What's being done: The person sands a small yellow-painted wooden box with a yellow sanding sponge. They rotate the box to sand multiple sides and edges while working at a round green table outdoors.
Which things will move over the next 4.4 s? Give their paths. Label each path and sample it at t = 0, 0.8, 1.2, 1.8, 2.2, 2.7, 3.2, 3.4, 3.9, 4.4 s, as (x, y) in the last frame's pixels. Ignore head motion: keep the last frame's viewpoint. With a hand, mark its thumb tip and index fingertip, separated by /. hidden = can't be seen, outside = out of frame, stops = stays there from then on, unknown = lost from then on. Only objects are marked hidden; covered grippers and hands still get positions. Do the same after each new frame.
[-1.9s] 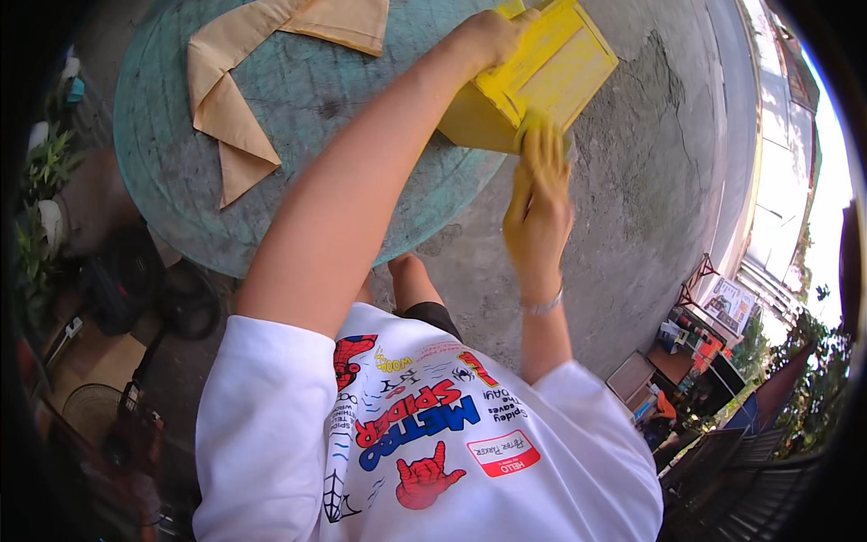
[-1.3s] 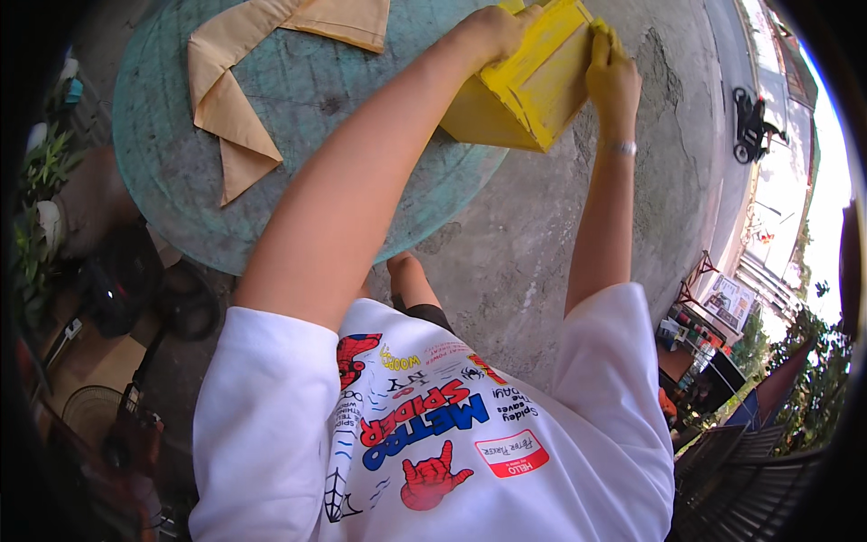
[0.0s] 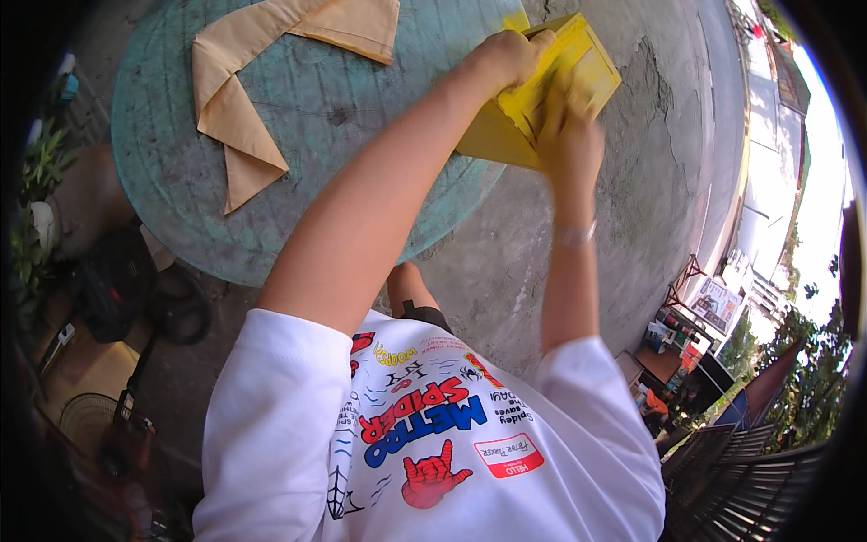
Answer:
yellow sanding sponge: (566, 81) (602, 61) (613, 57) (531, 111) (557, 88) (616, 63) (554, 131) (622, 79) (573, 126) (570, 114)
left hand: (560, 40)/(520, 70) (567, 46)/(530, 67) (571, 54)/(533, 70) (545, 37)/(514, 58) (543, 37)/(512, 60) (565, 47)/(528, 65) (546, 37)/(512, 56) (559, 42)/(523, 60) (546, 36)/(511, 55) (550, 37)/(514, 57)
right hand: (554, 89)/(562, 70) (588, 66)/(596, 59) (585, 70)/(598, 59) (505, 128)/(525, 102) (542, 96)/(559, 78) (612, 65)/(605, 66) (553, 145)/(559, 117) (598, 100)/(603, 88) (559, 147)/(574, 120) (554, 132)/(569, 107)

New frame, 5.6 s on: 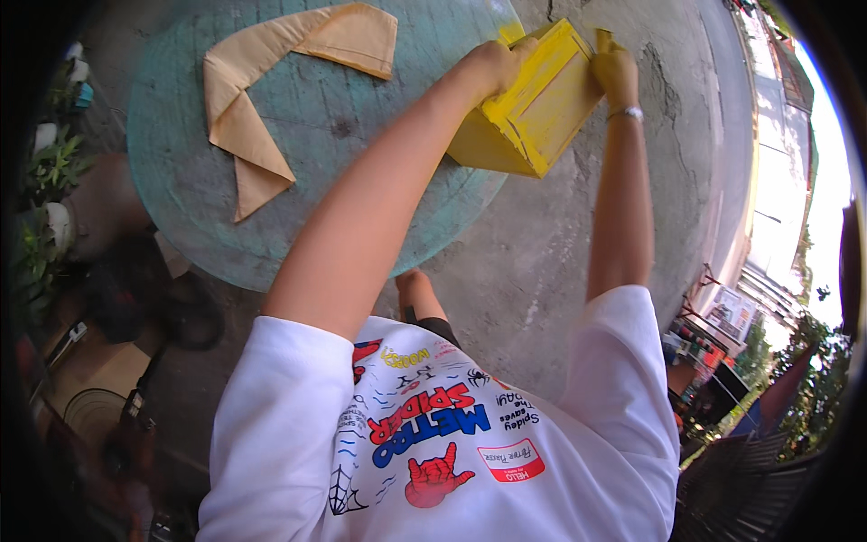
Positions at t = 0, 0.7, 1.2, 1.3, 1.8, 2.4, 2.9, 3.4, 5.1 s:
yellow wooden box: (528, 106) (521, 74) (520, 78) (513, 82) (509, 78) (519, 89) (517, 96) (511, 91) (503, 98)
yellow sanding sponge: (604, 41) (585, 130) (573, 170) (561, 172) (568, 150) (615, 101) (549, 37) (487, 79) (490, 67)
left hand: (534, 43)/(508, 65) (544, 133)/(542, 74) (527, 163)/(528, 103) (504, 183)/(501, 123) (575, 83)/(548, 34) (446, 163)/(401, 95) (513, 157)/(465, 94) (512, 158)/(481, 94) (516, 166)/(457, 96)
right hand: (603, 31)/(597, 43) (493, 344)/(496, 341) (581, 167)/(570, 168) (573, 167)/(560, 168) (582, 147)/(565, 146) (614, 110)/(606, 92) (544, 67)/(536, 49) (476, 111)/(477, 78) (495, 81)/(493, 51)

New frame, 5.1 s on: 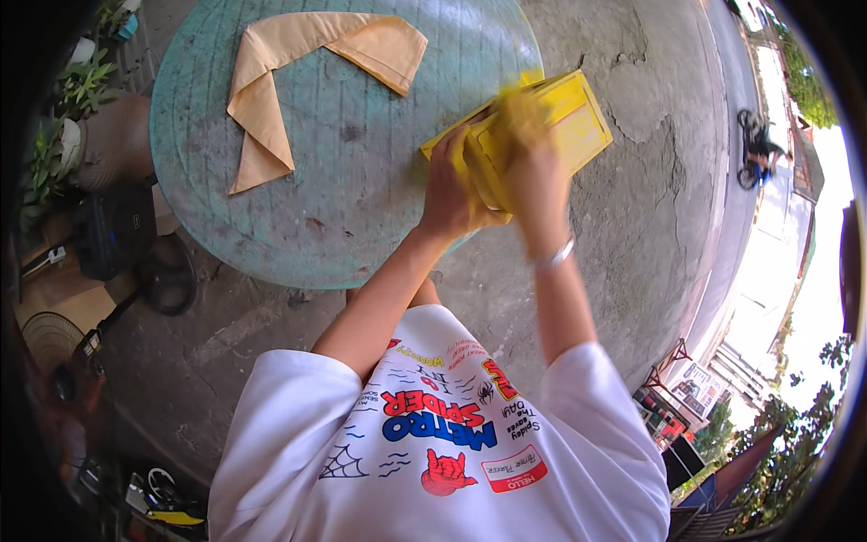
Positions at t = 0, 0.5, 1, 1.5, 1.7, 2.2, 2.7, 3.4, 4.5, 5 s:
yellow sanding sponge: (518, 106) (512, 116) (589, 86) (497, 124) (599, 85) (497, 128) (581, 91) (540, 105) (532, 132) (580, 111)
left hand: (515, 207)/(478, 124) (515, 202)/(495, 125) (521, 204)/(490, 126) (511, 200)/(486, 121) (522, 202)/(489, 126) (512, 199)/(494, 127) (519, 200)/(492, 125) (513, 198)/(485, 126) stops
right hand: (519, 120)/(525, 91) (509, 135)/(519, 109) (547, 110)/(558, 93) (497, 137)/(511, 109) (548, 111)/(558, 100) (501, 138)/(516, 105) (550, 101)/(562, 88) (523, 127)/(534, 105) (536, 138)/(544, 111) (552, 125)/(561, 106)

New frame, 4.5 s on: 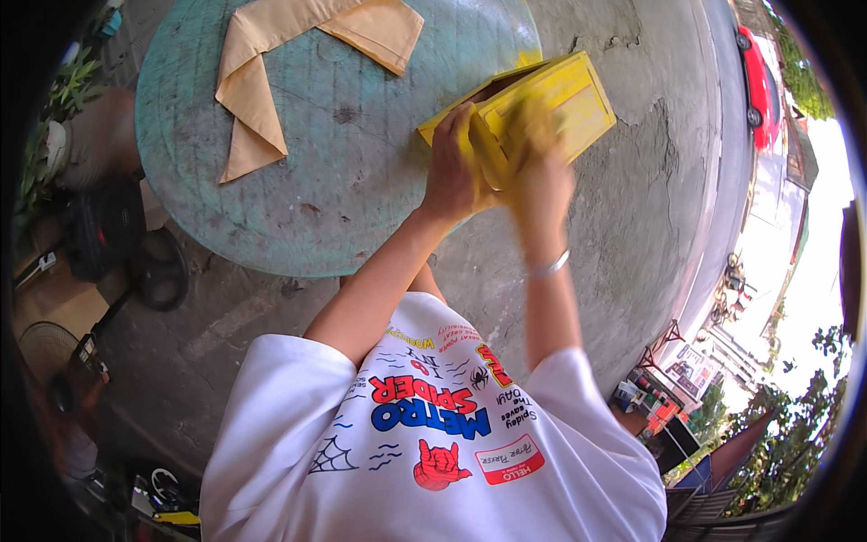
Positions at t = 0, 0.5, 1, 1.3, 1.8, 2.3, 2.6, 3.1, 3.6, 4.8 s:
yellow sanding sponge: (531, 115) (581, 95) (523, 121) (508, 135) (598, 80) (527, 129) (541, 120) (590, 90) (550, 107) (599, 79)
right hand: (536, 121)/(544, 94) (552, 109)/(560, 89) (525, 134)/(535, 105) (514, 135)/(528, 109) (564, 108)/(571, 97) (520, 134)/(537, 110) (535, 124)/(551, 104) (562, 95)/(571, 99) (528, 123)/(540, 96) (568, 113)/(577, 89)

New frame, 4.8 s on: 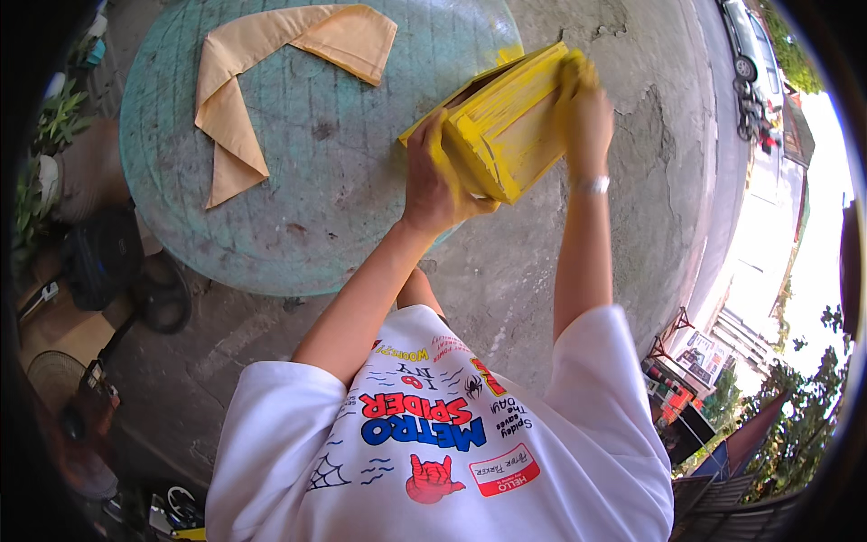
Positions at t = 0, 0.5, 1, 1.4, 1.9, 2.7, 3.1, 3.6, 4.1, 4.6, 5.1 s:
yellow sanding sponge: (576, 68) (500, 110) (540, 66) (561, 50) (453, 106) (512, 72) (568, 49) (494, 109) (569, 81) (525, 121) (543, 111)
left hand: (498, 193)/(448, 114) (489, 183)/(455, 114) (501, 187)/(454, 114) (509, 190)/(469, 111) (499, 190)/(446, 111) (494, 176)/(454, 114) stops
right hand: (547, 108)/(555, 82) (487, 133)/(497, 96) (507, 95)/(516, 91) (511, 76)/(521, 63) (450, 122)/(455, 84) (499, 92)/(507, 71) (530, 89)/(539, 70) (483, 134)/(494, 109) (531, 102)/(541, 88) (521, 127)/(529, 109) (532, 127)/(540, 111)

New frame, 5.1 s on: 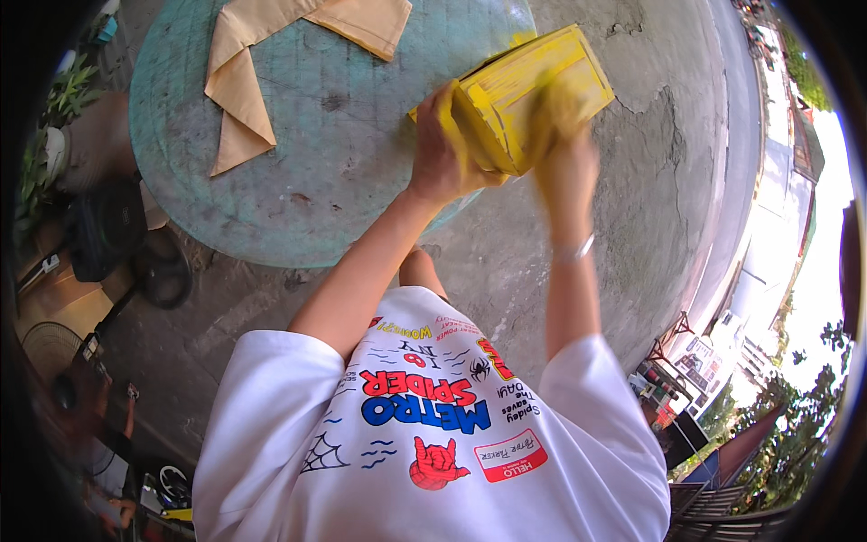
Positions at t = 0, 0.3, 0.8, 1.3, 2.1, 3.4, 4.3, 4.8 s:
yellow wooden box: (522, 98) (522, 96) (534, 101) (529, 96) (526, 100) (527, 91) (562, 80) (478, 88)
yellow sanding sponge: (559, 95) (514, 140) (615, 86) (525, 153) (547, 130) (614, 133) (555, 278) (568, 130)
left hand: (515, 168)/(472, 86) (505, 167)/(469, 89) (512, 168)/(474, 87) (506, 166)/(474, 91) (505, 167)/(472, 90) (479, 127)/(439, 55) (508, 31)/(490, 20) (452, 99)/(447, 79)
right hand: (547, 108)/(556, 94) (534, 144)/(541, 112) (576, 119)/(585, 95) (544, 155)/(551, 124) (552, 150)/(558, 118) (619, 144)/(615, 137) (531, 253)/(528, 254) (584, 127)/(565, 124)

